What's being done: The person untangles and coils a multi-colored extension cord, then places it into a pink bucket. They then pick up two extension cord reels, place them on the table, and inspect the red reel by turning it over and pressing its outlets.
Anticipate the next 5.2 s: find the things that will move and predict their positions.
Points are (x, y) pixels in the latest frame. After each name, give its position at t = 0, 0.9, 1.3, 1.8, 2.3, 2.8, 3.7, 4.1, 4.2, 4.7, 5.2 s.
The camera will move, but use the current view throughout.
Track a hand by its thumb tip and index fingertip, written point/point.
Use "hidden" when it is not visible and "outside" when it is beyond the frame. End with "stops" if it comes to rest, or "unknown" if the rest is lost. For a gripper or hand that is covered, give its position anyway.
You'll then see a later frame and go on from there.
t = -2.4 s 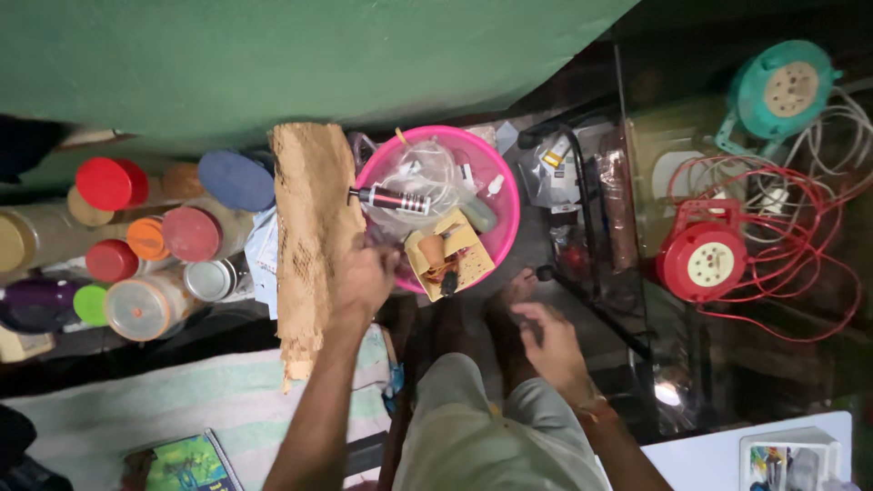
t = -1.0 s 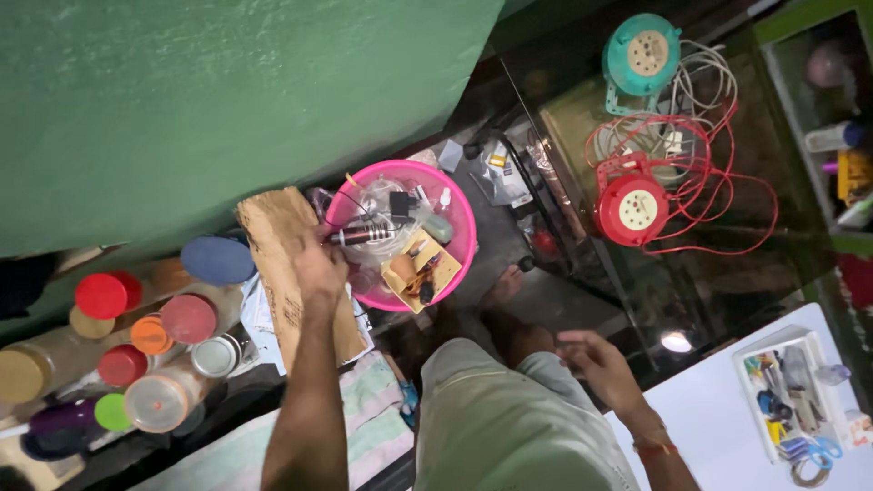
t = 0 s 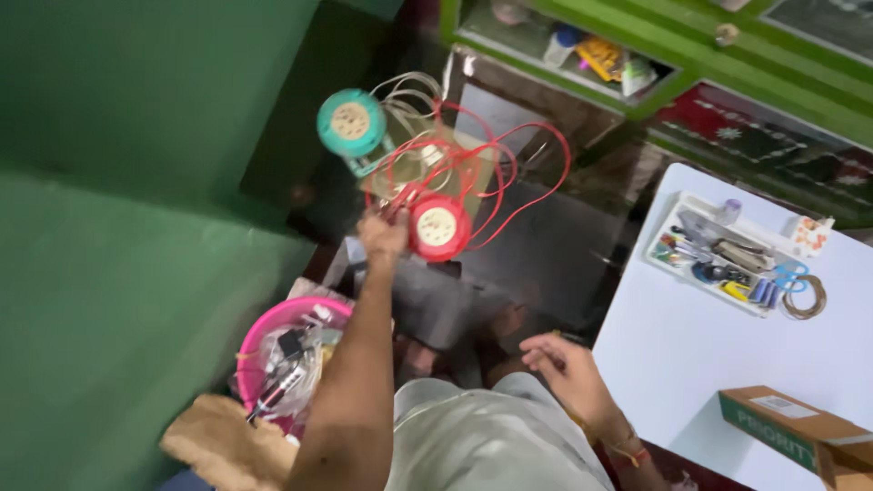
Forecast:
red extension cord reel: (438, 226) (616, 255) (826, 458) (616, 262) (480, 159) (634, 199) outside outside outside outside outside
green extension cord reel: (351, 123) (351, 123) (351, 123) (353, 131) (403, 157) (480, 183) outside outside outside outside outside
left hand: (405, 209)/(382, 204) (540, 316)/(543, 302) (472, 262)/(485, 262) (353, 115)/(297, 145) (412, 177)/(402, 161) (486, 218)/(481, 198) outside outside outside (872, 418)/(833, 398) outside
right hand: (540, 365)/(524, 349) (599, 263)/(607, 248) (836, 485)/(853, 433) (628, 293)/(601, 283) (490, 175)/(475, 179) (612, 229)/(585, 210) outside outside outside outside outside

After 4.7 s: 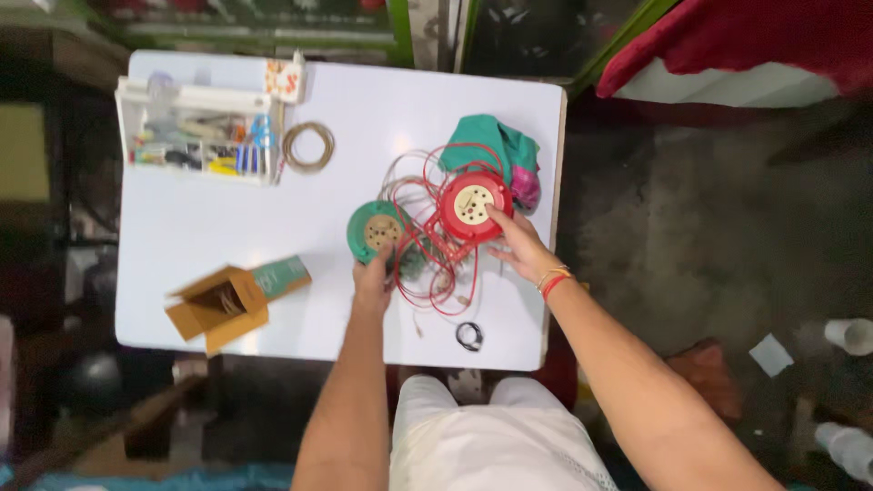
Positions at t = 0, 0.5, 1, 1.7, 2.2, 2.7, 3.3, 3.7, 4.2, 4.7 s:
small open cardboard box: (235, 303) (235, 303) (235, 303) (259, 260) (267, 267) (255, 273) (249, 271) (245, 274) (238, 275) (231, 271)
coiled black cable: (469, 336) (457, 315) (439, 340) (204, 279) hidden hidden hidden hidden hidden hidden
short white cable: (416, 318) (416, 318) (416, 318) (416, 318) (416, 318) (418, 311) (293, 310) (109, 308) (85, 325) (165, 296)
left hand: (389, 244)/(380, 237) (409, 369)/(408, 363) (266, 385)/(264, 377) (240, 305)/(187, 250) (250, 313)/(205, 258) (244, 315)/(204, 260) (243, 317)/(193, 258) stops
right hand: (491, 204)/(486, 205) (462, 317)/(472, 302) (439, 341)/(437, 325) (217, 287)/(202, 272) (461, 298)/(463, 293) (419, 326)/(429, 326) (225, 329)/(231, 317) (190, 308)/(184, 298) (179, 313)/(176, 301) (219, 294)/(214, 284)

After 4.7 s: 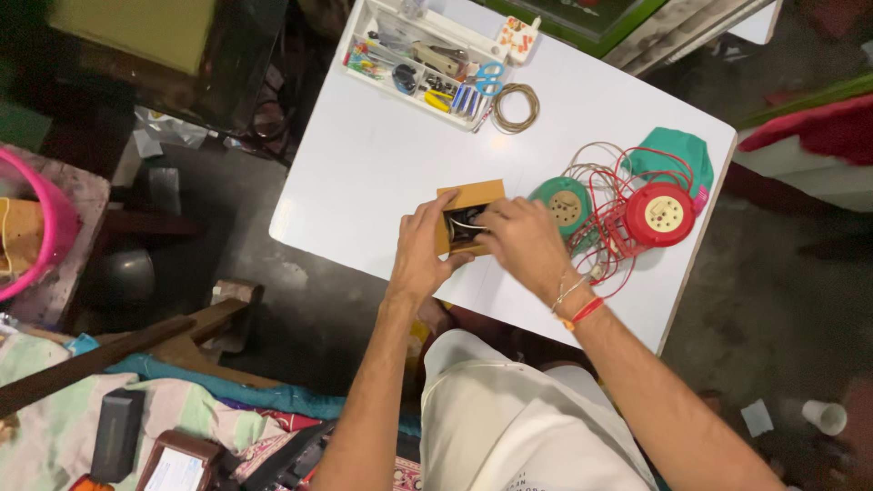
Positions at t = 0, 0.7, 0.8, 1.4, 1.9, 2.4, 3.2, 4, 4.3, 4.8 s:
red extension cord reel: (660, 214) (660, 214) (660, 214) (700, 232) outside outside (804, 202) stops
small open cardboard box: (468, 218) (470, 243) stops
left hand: (471, 264)/(453, 192) (546, 258)/(552, 251) (576, 287)/(582, 281) (602, 249)/(592, 250) (738, 316)/(718, 306) (703, 238)/(690, 240) (741, 279)/(730, 273) outside (853, 334)/(814, 357) (863, 381)/(801, 388)
right hand: (478, 238)/(479, 227) (648, 343)/(649, 330) (652, 346)/(655, 332) (692, 237)/(682, 236) outside outside (712, 242)/(673, 262) (839, 308)/(777, 303) outside outside

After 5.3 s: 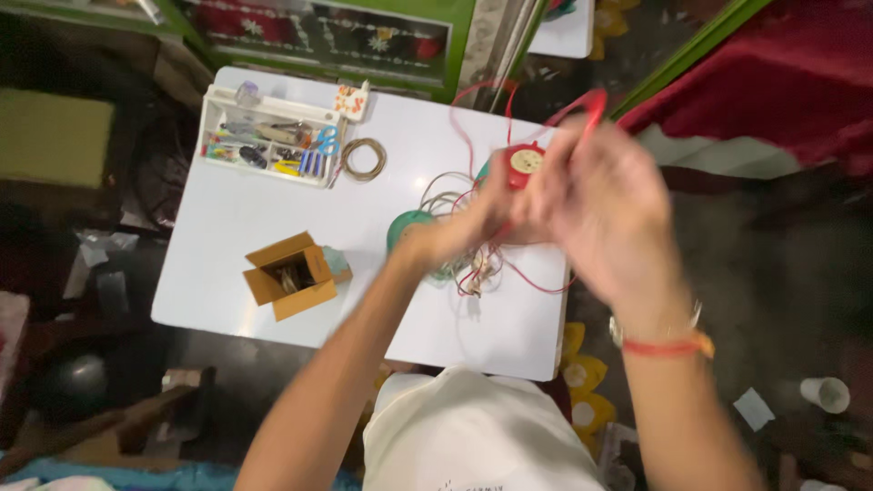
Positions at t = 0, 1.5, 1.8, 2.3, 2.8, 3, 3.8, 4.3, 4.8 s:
left hand: (514, 152)/(569, 223) (463, 220)/(486, 239) (453, 195)/(445, 224) (472, 209)/(501, 200) (423, 157)/(435, 149) (428, 155)/(419, 133) (478, 281)/(473, 287) (491, 260)/(477, 243) (469, 259)/(472, 255)
right hand: (601, 167)/(569, 177) (520, 135)/(468, 171) (488, 256)/(458, 277) (440, 277)/(429, 319) (460, 253)/(433, 289) (468, 249)/(435, 278) (576, 180)/(517, 160) (502, 222)/(483, 280) (473, 280)/(458, 313)

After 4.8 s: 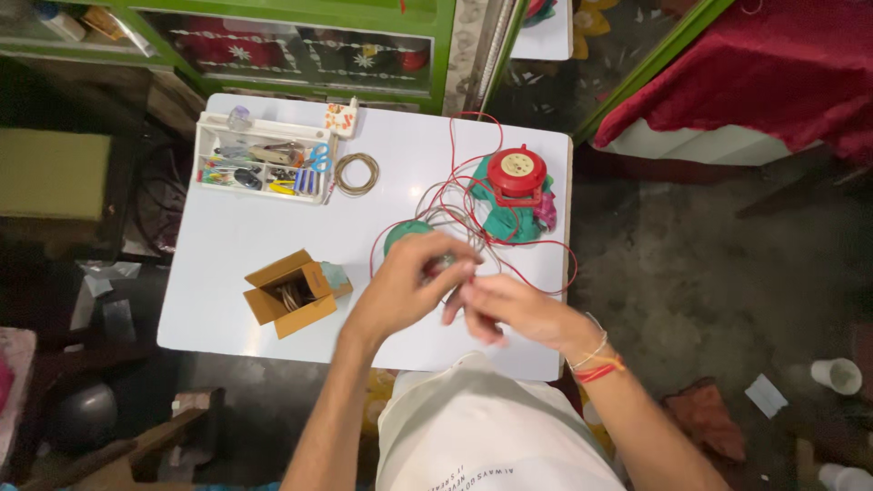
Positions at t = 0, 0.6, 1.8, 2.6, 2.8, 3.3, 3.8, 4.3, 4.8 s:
red extension cord reel: (517, 172) (517, 172) (426, 182) (411, 167) (416, 169) (358, 175) (393, 201) (420, 186) (413, 186)
left hand: (462, 270)/(465, 266) (401, 329)/(405, 329) (344, 147)/(442, 126) (358, 142)/(424, 129) (364, 148)/(422, 124) (262, 157)/(367, 122) (307, 151)/(395, 138) (362, 147)/(427, 140) (357, 140)/(422, 139)
right hand: (468, 291)/(455, 324) (493, 281)/(489, 284) (443, 145)/(420, 80) (398, 201)/(440, 124) (435, 111)/(475, 186) (468, 228)/(456, 213) (445, 268)/(367, 197) (414, 157)/(477, 164) (458, 256)/(375, 206)

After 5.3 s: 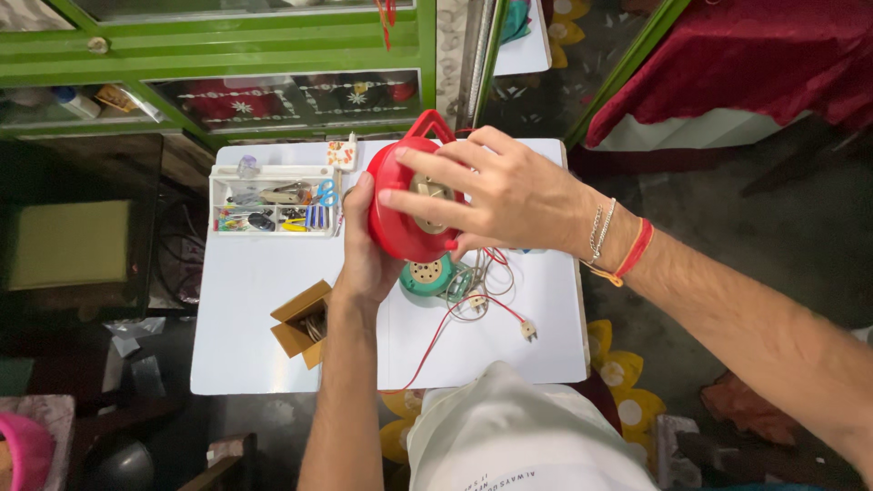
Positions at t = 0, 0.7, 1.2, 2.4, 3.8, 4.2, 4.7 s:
red extension cord reel: (416, 200) (419, 196) (419, 200) (418, 209) (416, 196) (388, 195) (397, 180)
left hand: (358, 175)/(414, 157) (371, 185)/(424, 166) (377, 204)/(405, 155) (360, 189)/(415, 168) (403, 208)/(394, 134) (325, 205)/(376, 166) (347, 198)/(371, 164)
right hand: (454, 244)/(385, 196) (458, 135)/(467, 232) (460, 199)/(438, 266) (459, 261)/(374, 241) (449, 129)/(470, 221) (453, 172)/(395, 269) (454, 213)/(347, 216)

